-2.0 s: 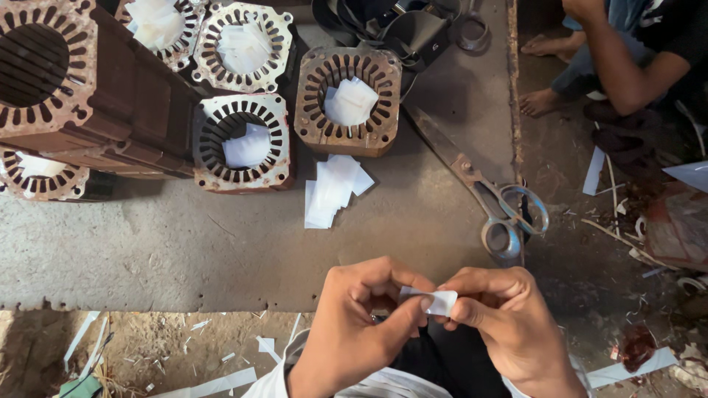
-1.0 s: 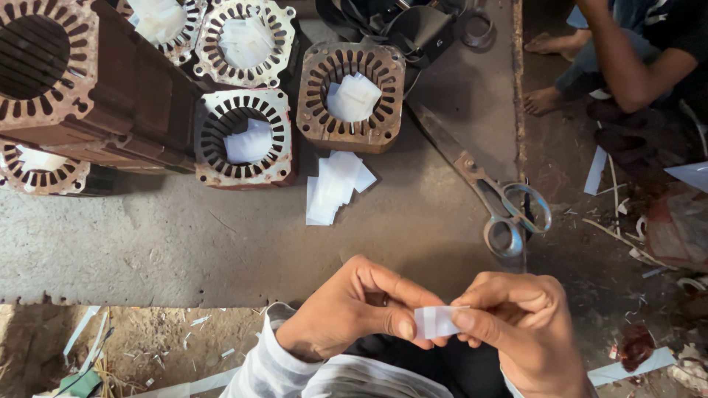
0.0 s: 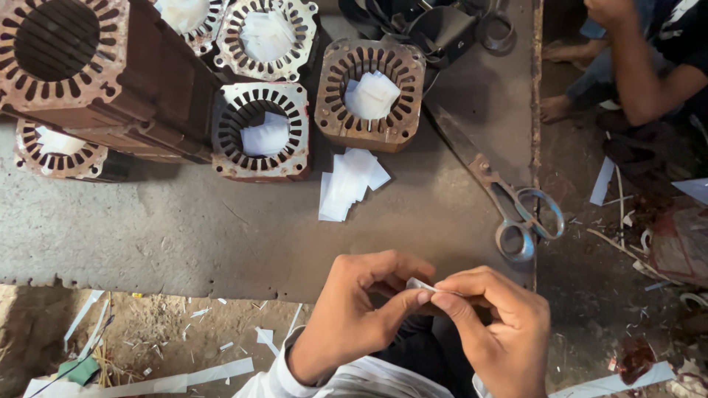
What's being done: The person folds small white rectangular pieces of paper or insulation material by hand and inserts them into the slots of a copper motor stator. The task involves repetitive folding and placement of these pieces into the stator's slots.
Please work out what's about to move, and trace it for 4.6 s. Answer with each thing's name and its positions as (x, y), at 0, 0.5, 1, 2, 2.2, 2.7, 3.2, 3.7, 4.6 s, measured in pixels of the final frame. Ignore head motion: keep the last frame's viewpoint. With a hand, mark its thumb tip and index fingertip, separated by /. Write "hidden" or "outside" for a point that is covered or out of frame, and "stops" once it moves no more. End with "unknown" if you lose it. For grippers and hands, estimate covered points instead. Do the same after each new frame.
small folded white insulation strip: (427, 289) (434, 263) (435, 265) (433, 289) (430, 295) (427, 306) (429, 288) (428, 283) (445, 310)
white insulation paper piece: (419, 285) (274, 128) (260, 135) hidden hidden hidden hidden hidden hidden
white insulation paper piece: hidden hidden hidden (387, 282) (383, 286) (412, 297) (425, 283) (425, 281) (434, 306)
left hand: (423, 294)/(426, 287) (257, 136)/(252, 120) (398, 222)/(374, 171) (385, 316)/(385, 278) (361, 335)/(382, 305) (387, 313)/(403, 311) (427, 307)/(423, 254) (420, 286)/(425, 273) (434, 307)/(437, 299)
right hand: (440, 290)/(444, 288) (446, 263)/(446, 253) (448, 266)/(444, 256) (446, 285)/(437, 274) (442, 290)/(435, 282) (440, 294)/(432, 292) (443, 286)/(439, 265) (442, 288)/(434, 269) (454, 312)/(449, 307)

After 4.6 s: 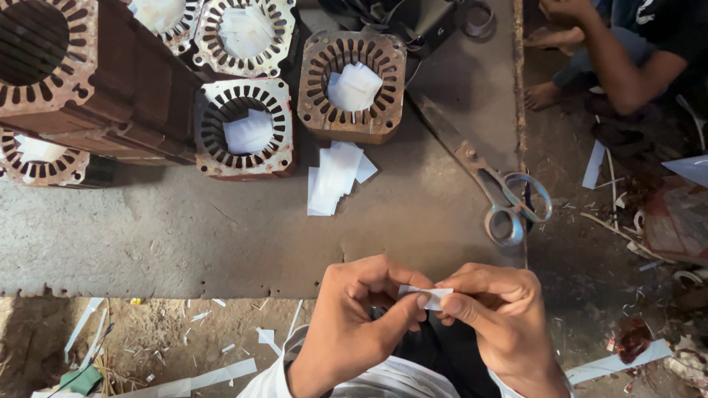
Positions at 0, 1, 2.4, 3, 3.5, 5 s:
small folded white insulation strip: (436, 298) (419, 316) (419, 267) (424, 291) (419, 278) (417, 288)
white insulation paper piece: (425, 295) (412, 311) hidden hidden hidden hidden
white insulation paper piece: hidden hidden hidden (371, 287) (411, 279) (405, 286)
left hand: (424, 296)/(427, 289) (402, 309)/(404, 309) (395, 254)/(354, 184) (350, 331)/(365, 312) (404, 301)/(396, 240) (399, 288)/(406, 278)
right hand: (445, 300)/(440, 296) (428, 315)/(425, 302) (430, 266)/(423, 256) (430, 288)/(428, 285) (427, 280)/(427, 253) (430, 290)/(418, 286)

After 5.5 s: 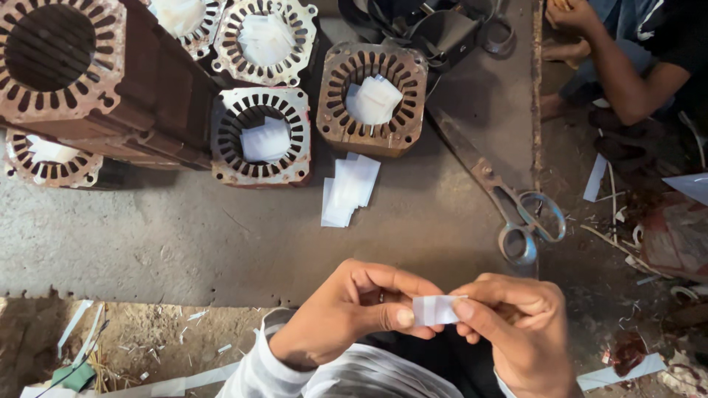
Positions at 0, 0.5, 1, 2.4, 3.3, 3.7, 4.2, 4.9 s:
small folded white insulation strip: (440, 311) (439, 322) (441, 286) (438, 282) (429, 284) (428, 282) (425, 286) (445, 307)
white insulation paper piece: (436, 311) (435, 321) (419, 282) hidden hidden hidden hidden hidden
white insulation paper piece: hidden hidden hidden (368, 292) (423, 280) (423, 280) (420, 282) (432, 304)
left hand: (413, 312)/(435, 297) (423, 328)/(428, 316) (413, 291)/(417, 271) (338, 330)/(354, 302) (419, 285)/(421, 268) (414, 281)/(420, 268) (416, 288)/(419, 273) (429, 308)/(433, 299)
right hand: (460, 304)/(450, 302) (453, 316)/(450, 305) (444, 283)/(442, 280) (453, 282)/(444, 266) (446, 285)/(438, 266) (444, 286)/(436, 268) (438, 289)/(433, 270) (456, 310)/(444, 301)

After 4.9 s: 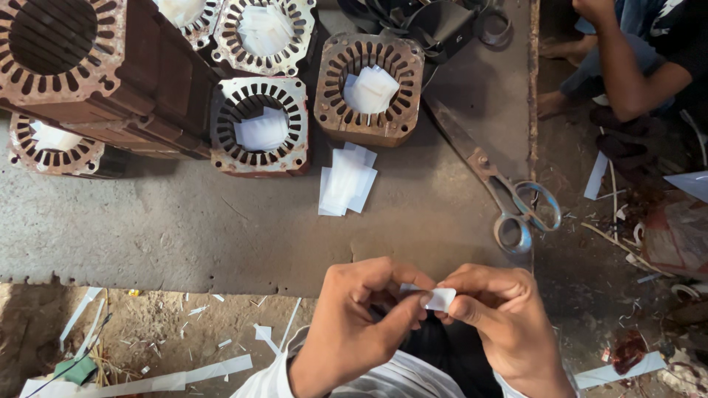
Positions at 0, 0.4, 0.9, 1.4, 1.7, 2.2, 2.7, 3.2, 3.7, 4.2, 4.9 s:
small folded white insulation strip: (439, 300) (437, 305) (445, 322) (432, 316) (441, 291) (446, 265) (436, 267) (446, 262) (440, 277) (429, 313) (429, 276)
white insulation paper piece: (427, 296) (427, 302) (441, 321) (428, 314) (426, 285) (305, 151) (268, 124) (260, 131) stops
white insulation paper piece: hidden hidden hidden hidden hidden hidden hidden (358, 189) (353, 289) (407, 306) (424, 274)
left hand: (424, 300)/(427, 291) (429, 303)/(430, 298) (422, 328)/(443, 311) (419, 307)/(419, 311) (417, 291)/(421, 282) (273, 156)/(281, 140) (255, 123)/(250, 114) (389, 239)/(370, 189) (329, 326)/(350, 293) (412, 334)/(431, 321) (423, 279)/(426, 262)
right hand: (451, 303)/(439, 294) (448, 304)/(443, 302) (463, 316)/(458, 315) (443, 319)/(441, 309) (434, 289)/(441, 289) (447, 267)/(438, 259) (439, 268)/(430, 263) (446, 267)/(447, 244) (454, 276)/(439, 265) (436, 300)/(430, 296) (444, 282)/(439, 262)

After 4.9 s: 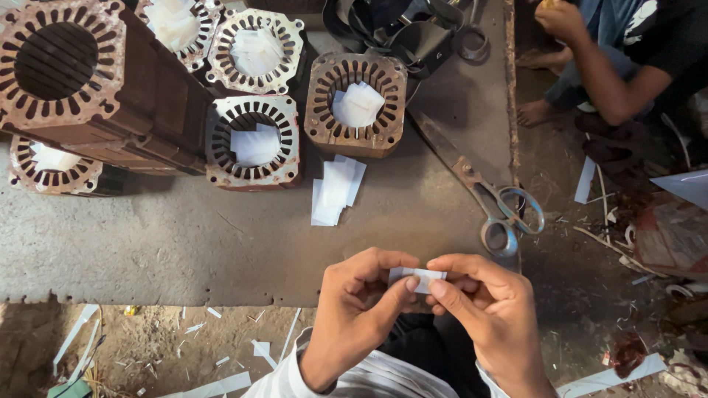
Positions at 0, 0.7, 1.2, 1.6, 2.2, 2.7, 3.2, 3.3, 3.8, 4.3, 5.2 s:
small folded white insulation strip: (420, 281) (417, 286) (423, 290) (435, 305) (435, 324) (423, 309) (445, 266) (442, 265) (441, 267) (454, 267) (443, 285)
white insulation paper piece: (416, 279) (414, 284) (416, 287) (425, 301) (431, 324) (415, 307) (299, 186) (261, 145) (254, 121) stops
left hand: (414, 284)/(417, 267) (408, 289)/(414, 274) (406, 290)/(414, 275) (420, 305)/(427, 295) (413, 333)/(431, 316) (415, 303)/(409, 307) (275, 198)/(281, 183) (240, 154)/(238, 135) (378, 312)/(384, 286) (411, 356)/(411, 314) (349, 336)/(354, 318)
right hand: (436, 286)/(431, 267) (430, 290)/(428, 272) (450, 292)/(430, 282) (446, 305)/(439, 301) (453, 320)/(447, 320) (424, 331)/(428, 306) (447, 268)/(439, 260) (444, 268)/(437, 260) (443, 270)/(434, 265) (458, 269)/(447, 263) (454, 282)/(443, 270)

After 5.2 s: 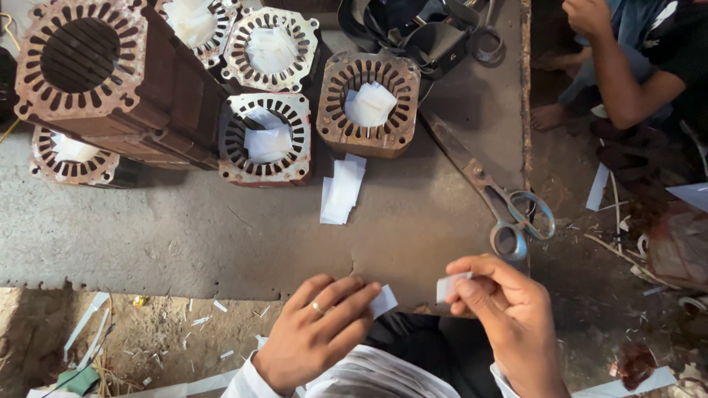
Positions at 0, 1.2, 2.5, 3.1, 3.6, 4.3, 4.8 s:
small folded white insulation strip: (451, 286) (428, 283) (444, 307) (446, 328) (440, 323) (436, 264) (435, 263)
white insulation paper piece: (381, 302) (423, 281) (433, 302) (439, 329) (435, 321) (371, 231) (273, 140)
left hand: (357, 333)/(361, 315) (419, 284)/(424, 272) (433, 303)/(436, 298) (420, 335)/(439, 319) (424, 320)/(429, 313) (345, 236)/(350, 219) (262, 137)/(254, 125)
right hand: (462, 283)/(451, 271) (440, 285)/(435, 268) (454, 306)/(449, 303) (460, 323)/(455, 322) (453, 324)/(452, 314) (445, 266)/(438, 258) (443, 265)/(439, 255)

